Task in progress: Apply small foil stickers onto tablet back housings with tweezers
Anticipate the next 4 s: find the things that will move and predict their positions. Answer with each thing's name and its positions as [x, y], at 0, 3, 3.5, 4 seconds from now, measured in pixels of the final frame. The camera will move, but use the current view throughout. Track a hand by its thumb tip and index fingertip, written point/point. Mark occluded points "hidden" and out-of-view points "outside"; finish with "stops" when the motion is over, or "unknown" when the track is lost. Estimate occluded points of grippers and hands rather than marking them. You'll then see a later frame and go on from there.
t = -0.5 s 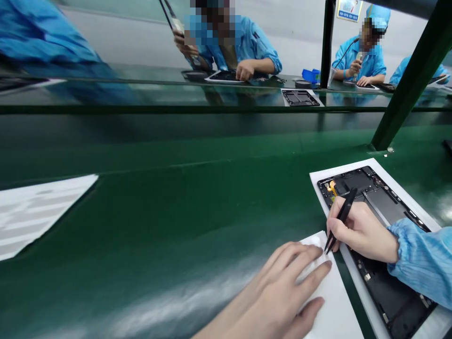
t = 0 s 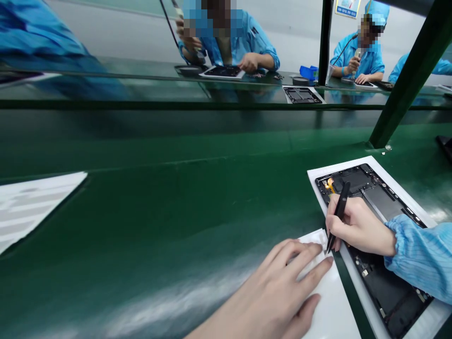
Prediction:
black tweezers: [338, 217] [448, 311] [450, 311] [445, 310]
right hand: [326, 222]/[332, 228] [404, 289]/[414, 324] [409, 287]/[421, 329] [407, 286]/[421, 333]

